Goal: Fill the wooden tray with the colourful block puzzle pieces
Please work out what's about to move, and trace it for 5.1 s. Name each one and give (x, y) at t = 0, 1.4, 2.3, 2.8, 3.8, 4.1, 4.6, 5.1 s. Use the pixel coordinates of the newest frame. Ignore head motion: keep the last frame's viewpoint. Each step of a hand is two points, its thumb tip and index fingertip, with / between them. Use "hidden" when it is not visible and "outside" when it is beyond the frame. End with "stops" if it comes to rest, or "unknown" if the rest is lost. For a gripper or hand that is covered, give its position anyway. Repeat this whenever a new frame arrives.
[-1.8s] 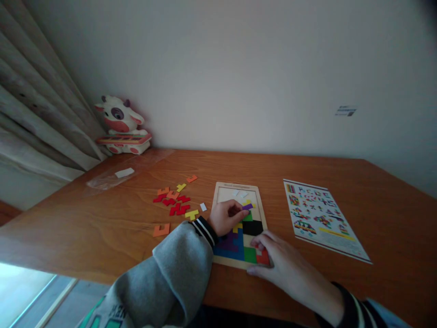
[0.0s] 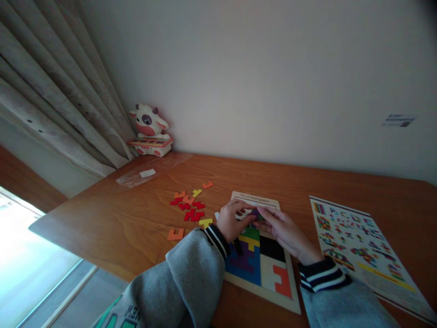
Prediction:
purple puzzle piece: (256, 214) (287, 223) (287, 223) (287, 222) (285, 232) (286, 228) (289, 216) (280, 220)
orange U-shaped piece: (175, 234) (204, 238) (268, 276) (264, 275) stops
black bar piece: (272, 255) (272, 255) (272, 255) (272, 255) (267, 250) (266, 236) stops
left hand: (257, 217)/(256, 208) (198, 246)/(207, 237) (255, 274)/(270, 283) (254, 259)/(269, 266) (245, 244)/(260, 244) (245, 244)/(259, 244) (235, 227)/(248, 224) (189, 196)/(181, 194)
right hand: (259, 208)/(252, 209) (269, 227)/(273, 224) (268, 226)/(273, 222) (268, 226)/(273, 223) (270, 258)/(274, 235) (267, 238)/(276, 230) (281, 213)/(280, 207) (267, 220)/(268, 212)

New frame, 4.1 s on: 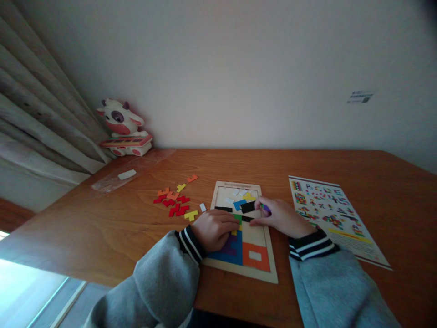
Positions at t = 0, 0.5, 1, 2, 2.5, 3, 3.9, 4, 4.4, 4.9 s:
purple puzzle piece: (266, 210) (269, 197) (260, 203) (253, 201) stops
green square piece: hidden (266, 195) (256, 203) hidden hidden hidden hidden hidden hidden (248, 199)
orange U-shaped piece: (173, 195) (173, 195) (173, 195) (173, 195) (187, 194) (197, 189) (238, 205) (243, 207) (250, 222) (246, 234)
orange U-shaped piece: (163, 192) (163, 192) hidden hidden hidden hidden (229, 208) (234, 209) (225, 204) (226, 207)
left hand: (229, 231)/(242, 229) (218, 216)/(230, 211) (172, 192)/(164, 192) (177, 196)/(181, 191) (195, 197)/(195, 191) (204, 193)/(203, 189) (240, 215)/(241, 199) (244, 220)/(246, 202) (235, 209)/(234, 199) (236, 213)/(234, 205)
right hand: (249, 222)/(258, 212) (261, 196)/(261, 191) (248, 204)/(250, 197) (249, 199)/(253, 194) (251, 198)/(252, 195) (252, 197)/(252, 195) (243, 202)/(238, 204) (245, 202)/(241, 204) (246, 220)/(247, 216) (242, 234)/(247, 223)

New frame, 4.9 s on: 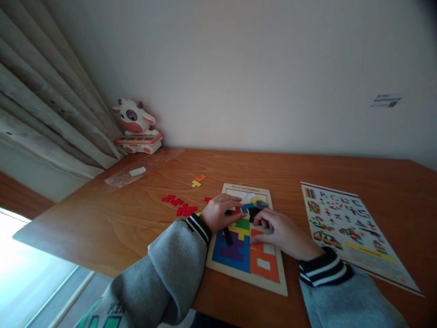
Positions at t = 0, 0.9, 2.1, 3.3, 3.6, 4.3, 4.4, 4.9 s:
orange U-shaped piece: (236, 210) (248, 214) (265, 238) (267, 243) stops
black bar piece: (227, 236) (227, 236) (227, 236) (227, 236) (227, 236) (233, 229) (234, 229) (230, 224)
black bar piece: (260, 223) (260, 223) (260, 223) (255, 218) (256, 219) (257, 219) (257, 217) (254, 216)
small white rectangular piece: (232, 222) (232, 222) (232, 222) (232, 222) (232, 221) (232, 220) (233, 218) (234, 211)
left hand: (246, 217)/(244, 208) (253, 223)/(251, 208) (255, 250)/(256, 243) (237, 216)/(239, 210) (233, 226)/(235, 222) (236, 222)/(236, 218) (236, 222)/(236, 219) (233, 210)/(238, 210)
right hand: (251, 239)/(256, 228) (252, 221)/(250, 213) (264, 237)/(266, 235) (256, 216)/(256, 212) (256, 218)/(258, 215) (258, 221)/(261, 220) (259, 218)/(260, 219) (261, 208)/(259, 210)

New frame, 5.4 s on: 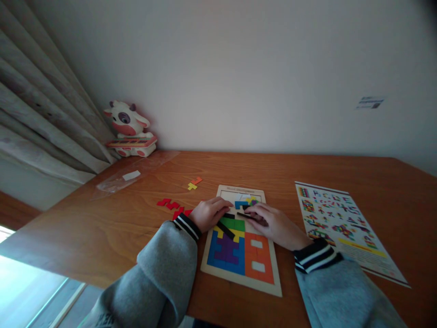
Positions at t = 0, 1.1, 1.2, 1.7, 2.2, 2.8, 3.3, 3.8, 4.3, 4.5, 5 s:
small white rectangular piece: hidden (222, 197) (226, 198) (259, 267) (263, 265) (267, 259) stops
small white rectangular piece: (211, 213) (211, 213) (211, 213) (211, 213) (211, 213) (211, 213) (211, 213) (211, 212) (216, 211) (219, 212) (229, 214)
left hand: (228, 209)/(232, 208) (222, 201)/(226, 197) (225, 203)/(231, 201) (258, 268)/(261, 269) (260, 287)/(262, 273) (249, 239)/(256, 235) (216, 221)/(225, 213) (210, 215)/(216, 211) (215, 214)/(221, 210) (215, 211)/(221, 212) (228, 213)/(231, 212)
right hand: (250, 221)/(245, 216) (250, 198)/(247, 197) (247, 196)/(245, 195) (255, 202)/(252, 202) (255, 202)/(252, 203) (254, 204)/(251, 203) (250, 205)/(248, 200) (249, 207)/(245, 199) (260, 203)/(255, 198) (264, 203)/(258, 196) (255, 205)/(251, 202)

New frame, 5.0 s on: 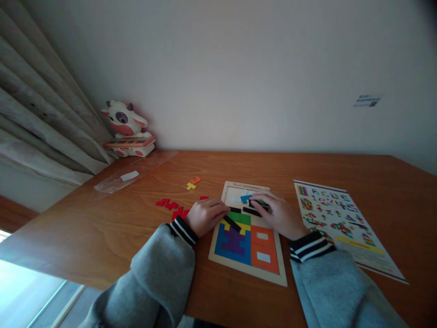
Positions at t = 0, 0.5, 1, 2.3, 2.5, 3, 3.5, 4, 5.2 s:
black bar piece: (232, 223) (232, 223) (235, 226) (210, 197) stops
small white rectangular piece: (227, 213) (240, 216) hidden (264, 236) (264, 241) stops
left hand: (227, 212)/(230, 211) (235, 222)/(240, 219) (231, 226)/(234, 220) (226, 214)/(230, 211) (227, 215)/(233, 212) (232, 225)/(238, 221) (232, 225)/(237, 223) (233, 225)/(237, 223) (236, 234)/(243, 220)
right hand: (253, 204)/(250, 201) (243, 218)/(242, 220) (240, 222)/(235, 217) (263, 232)/(265, 234) (259, 225)/(262, 227) (258, 221)/(262, 223) (254, 212)/(252, 197) (252, 205)/(250, 199) (261, 199)/(255, 196)

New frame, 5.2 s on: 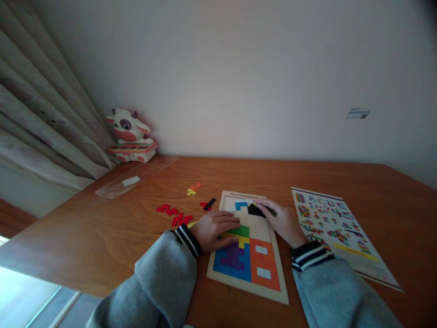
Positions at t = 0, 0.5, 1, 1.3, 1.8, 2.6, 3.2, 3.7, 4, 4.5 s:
purple puzzle piece: (270, 210) (279, 202) (266, 212) (257, 218) (271, 200) (278, 208) stops
green square piece: hidden (267, 207) (253, 219) (248, 217) (251, 219) (255, 233) stops
green square piece: hidden (273, 215) (273, 215) (273, 215) (273, 215) (276, 215) (265, 236) stops
left hand: (236, 241)/(243, 227) (238, 247)/(245, 238) (247, 220)/(244, 208) (250, 226)/(248, 210) (250, 226)/(253, 222) (254, 243)/(256, 239) (253, 242)/(257, 241) (241, 229)/(248, 222) (238, 226)/(246, 220) (240, 230)/(249, 224)
right hand: (260, 206)/(255, 203) (267, 199)/(266, 198) (247, 210)/(246, 211) (251, 205)/(243, 212) (269, 204)/(268, 200) (272, 217)/(274, 214) (259, 231)/(264, 231) (259, 221)/(259, 227) (257, 222)/(259, 231) (256, 223)/(261, 233)

